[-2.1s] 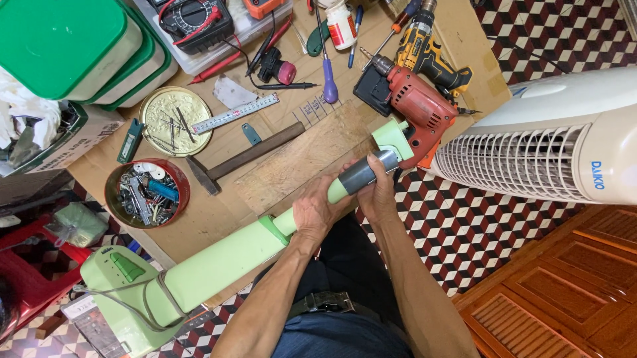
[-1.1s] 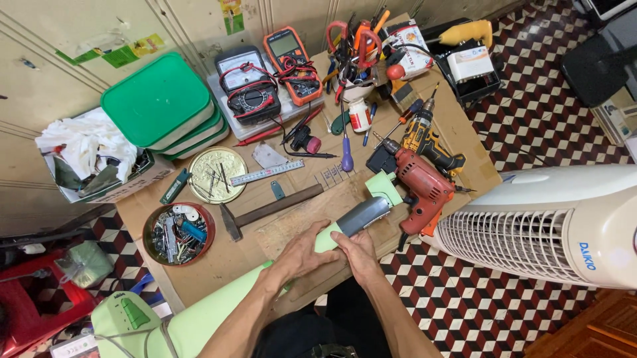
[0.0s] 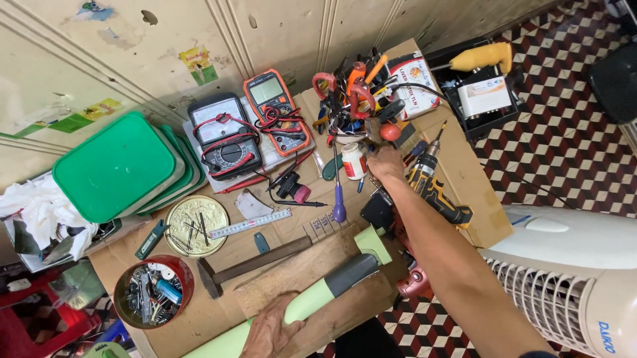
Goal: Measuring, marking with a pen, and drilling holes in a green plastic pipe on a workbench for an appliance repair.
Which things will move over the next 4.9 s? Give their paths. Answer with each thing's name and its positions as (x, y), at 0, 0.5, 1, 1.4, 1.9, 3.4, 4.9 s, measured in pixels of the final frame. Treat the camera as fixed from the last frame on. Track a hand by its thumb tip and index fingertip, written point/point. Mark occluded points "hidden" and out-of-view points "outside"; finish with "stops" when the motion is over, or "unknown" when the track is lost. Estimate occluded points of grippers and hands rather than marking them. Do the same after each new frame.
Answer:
light green plastic fan stand pipe with grey sleeve: (254, 330) (257, 333) (267, 353) outside outside (363, 327) (354, 276)
blue and white marker pen: (362, 179) (380, 161) (421, 333) outside outside (443, 291) (509, 252)
red corded electric drill: (410, 261) (410, 261) (410, 261) (410, 261) (410, 261) (435, 251) (499, 222)
left hand: (305, 323)/(299, 291) (307, 328)/(302, 302) (314, 344)/(310, 318) (316, 357)/(310, 325) (311, 357)/(300, 329) (396, 305)/(385, 256) (385, 251)/(365, 217)
right hand: (370, 151)/(379, 152) (390, 154)/(389, 154) (444, 325)/(437, 331) outside outside (428, 290)/(450, 287) (502, 243)/(503, 246)

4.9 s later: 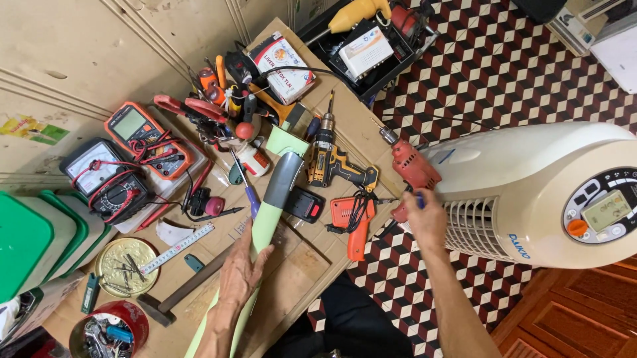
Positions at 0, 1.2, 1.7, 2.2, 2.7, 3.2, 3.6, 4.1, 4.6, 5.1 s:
light green plastic fan stand pipe with grey sleeve: (242, 281) (238, 264) (237, 274) (272, 288) (266, 290) (278, 290) (280, 287) (281, 280) (275, 285) (276, 299)
blue and white marker pen: (419, 201) (339, 151) (339, 156) (364, 249) (352, 224) (356, 216) (367, 251) (382, 332) (386, 284) (375, 276)
yellow and black cordless drill: (331, 161) (325, 134) (316, 121) (322, 134) stops
orange soldering gun with black cord: (353, 219) (353, 219) (353, 219) (355, 223) (344, 208) (321, 204) (331, 203) stops
left hand: (272, 246)/(248, 217) (268, 237)/(246, 211) (269, 241)/(248, 216) (304, 266)/(289, 238) (299, 265)/(283, 236) (311, 272)/(297, 243) (314, 270)/(299, 241) (316, 256)/(300, 228) (311, 261)/(293, 237) (327, 282)/(338, 264)
right hand: (406, 195)/(413, 196) (339, 157)/(348, 146) (330, 161)/(339, 149) (350, 252)/(373, 235) (348, 233)/(358, 201) (357, 222)/(358, 208) (361, 252)/(369, 236) (373, 310)/(368, 312) (397, 275)/(376, 277) (362, 274)/(350, 269)

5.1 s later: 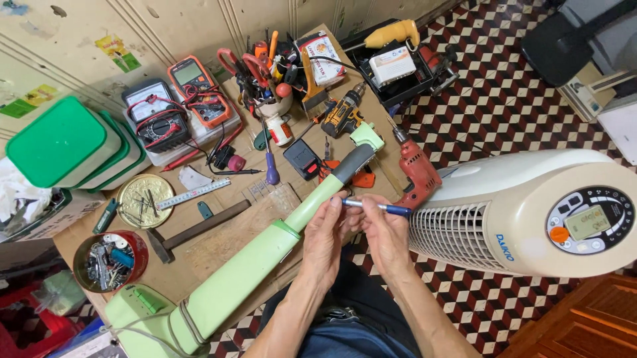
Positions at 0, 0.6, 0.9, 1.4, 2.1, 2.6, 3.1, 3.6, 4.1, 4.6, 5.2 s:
light green plastic fan stand pipe with grey sleeve: (281, 234) (281, 234) (281, 234) (280, 221) (284, 227) stops
blue and white marker pen: (377, 207) (400, 232) (373, 200) (358, 203) (356, 202) (359, 200) stops
left hand: (337, 203)/(347, 195) (247, 206)/(258, 208) (266, 218)/(278, 215) (307, 201)/(302, 201) (327, 195)/(319, 195) stops
right hand: (367, 203)/(357, 200) (379, 223)/(377, 216) (359, 191)/(359, 185) (344, 195)/(346, 191) (339, 193)/(344, 192) (344, 189)/(347, 188) stops

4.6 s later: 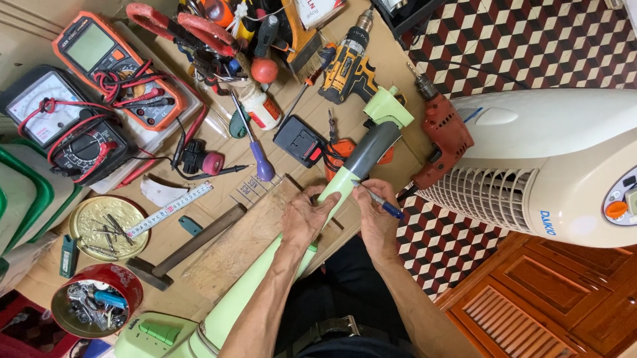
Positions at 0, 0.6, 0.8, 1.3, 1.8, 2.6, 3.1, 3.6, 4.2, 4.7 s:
light green plastic fan stand pipe with grey sleeve: (297, 244) (296, 244) (296, 244) (295, 244) (295, 244) (295, 245) (295, 246) (295, 246) (284, 247) (284, 247)
blue and white marker pen: (378, 199) (380, 201) (380, 201) (378, 200) (379, 200) (379, 200) (380, 201) (372, 209) (391, 205) (400, 209)
left hand: (339, 196)/(325, 191) (338, 195)/(323, 190) (338, 196)/(323, 191) (337, 196)/(323, 191) (337, 196)/(322, 192) (337, 197)/(323, 191) (337, 196)/(322, 191) (338, 197)/(323, 191) (295, 199)/(302, 194) (224, 191)/(231, 187)
right hand: (359, 190)/(360, 186) (359, 190)/(361, 188) (357, 190)/(360, 188) (358, 190)/(360, 187) (358, 190)/(359, 187) (357, 190)/(358, 188) (359, 192)/(361, 189) (350, 199)/(353, 196) (375, 195)/(374, 193) (381, 199)/(379, 196)

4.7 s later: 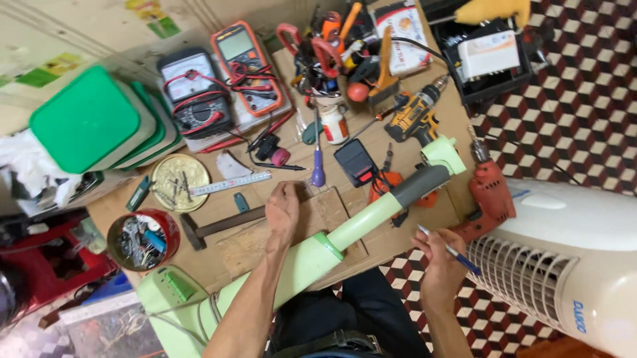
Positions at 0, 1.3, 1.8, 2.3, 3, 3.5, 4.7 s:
blue and white marker pen: (450, 250) (463, 256) (462, 256) (459, 256) (449, 267) (448, 243) (437, 213)
white measuring tape strip: (230, 183) (370, 218) (384, 242) (382, 239) (385, 227) (382, 223) (381, 223)
left hand: (289, 183)/(295, 182) (355, 249)/(352, 227) (366, 265)/(365, 248) (364, 265)/(361, 246) (367, 251)/(365, 235) (365, 248)/(364, 229) (365, 248)/(366, 228)
right hand: (434, 234)/(432, 231) (452, 242)/(436, 246) (451, 242)/(435, 246) (448, 244)/(432, 248) (440, 256)/(427, 258) (440, 232)/(426, 240) (422, 214)/(415, 205)

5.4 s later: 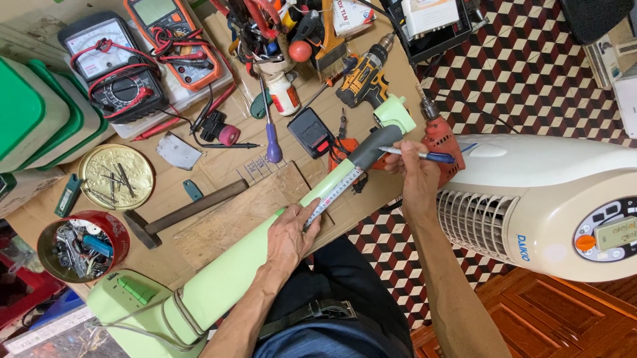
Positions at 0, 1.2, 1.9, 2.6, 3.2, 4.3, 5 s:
blue and white marker pen: (416, 154) (388, 154) (356, 159) (354, 160) (353, 161) (369, 193) (368, 194)
white measuring tape strip: (333, 195) (333, 196) (328, 200) (327, 201) (326, 202) (230, 173) (239, 180)
left hand: (318, 220)/(317, 200) (318, 221)/(317, 200) (318, 220)/(317, 200) (317, 221)/(316, 202) (317, 222)/(316, 201) (237, 202)/(219, 192) (249, 212)/(224, 199)
right hand: (410, 144)/(394, 149) (375, 153)/(373, 150) (342, 169)/(344, 165) (339, 172)/(343, 167) (339, 173)/(344, 168) (352, 190)/(353, 184) (355, 189)/(356, 187)

